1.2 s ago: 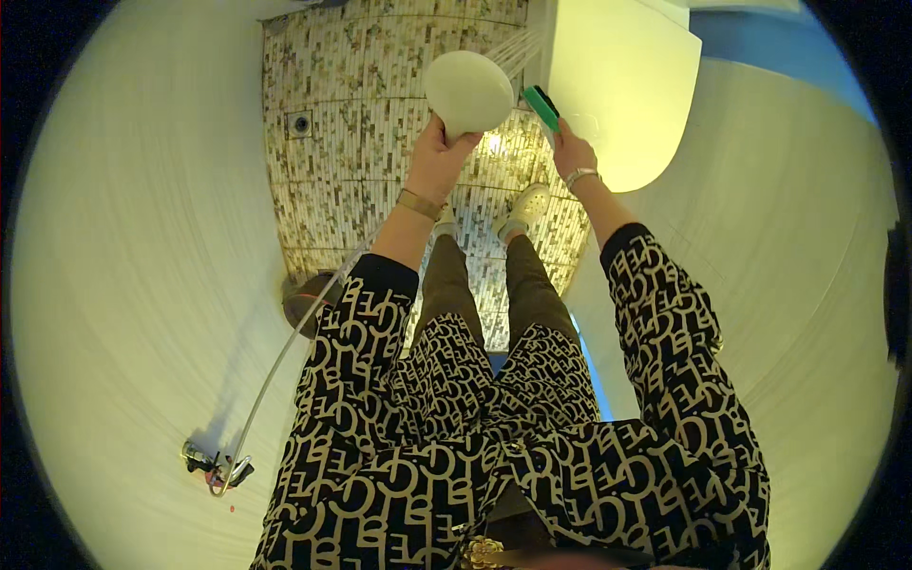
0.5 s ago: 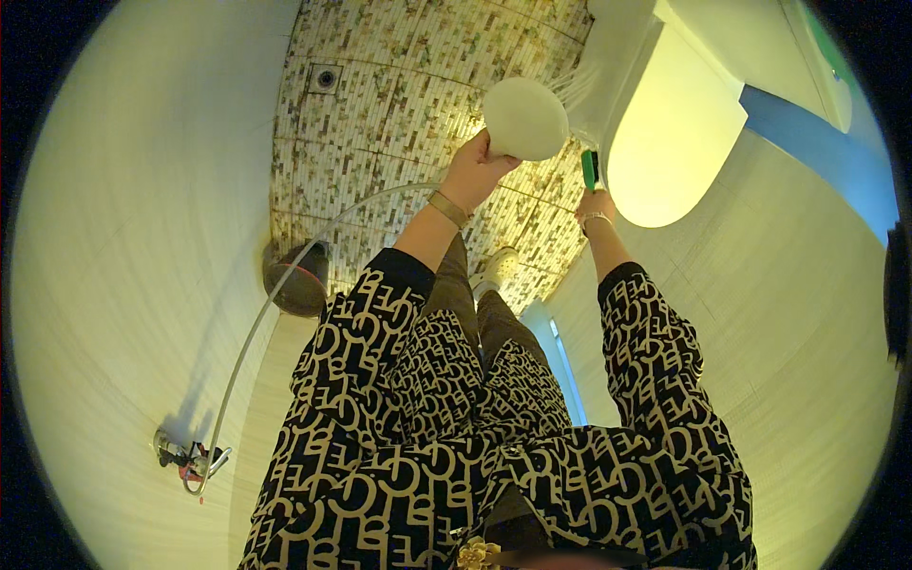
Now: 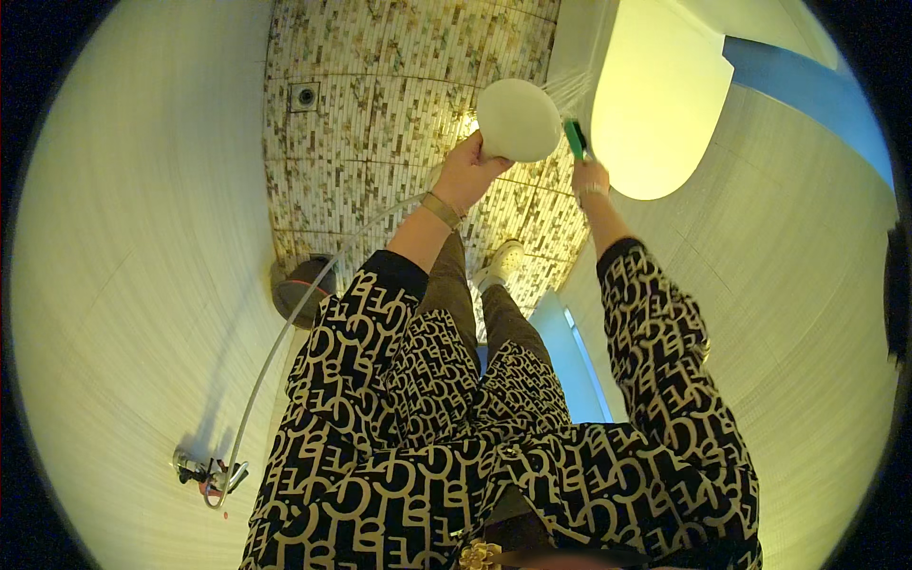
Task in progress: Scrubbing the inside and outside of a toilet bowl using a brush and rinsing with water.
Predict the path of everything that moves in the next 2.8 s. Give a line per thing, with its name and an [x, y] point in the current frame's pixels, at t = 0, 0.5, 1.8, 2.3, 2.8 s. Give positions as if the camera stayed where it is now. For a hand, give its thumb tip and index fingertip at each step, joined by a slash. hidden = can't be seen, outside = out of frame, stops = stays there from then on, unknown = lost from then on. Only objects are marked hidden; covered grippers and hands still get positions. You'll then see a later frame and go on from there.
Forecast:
white handheld shower head: [517, 121] [530, 162] [563, 164] [510, 106] [432, 72]
green scrub brush: [576, 140] [557, 138] [615, 155] [588, 82] [621, 141]
left hand: [513, 156]/[505, 129] [525, 195]/[519, 172] [558, 196]/[556, 176] [519, 142]/[512, 121] [451, 109]/[441, 88]
right hand: [575, 157]/[580, 169] [569, 155]/[575, 165] [612, 179]/[610, 186] [592, 107]/[592, 114] [609, 156]/[598, 170]

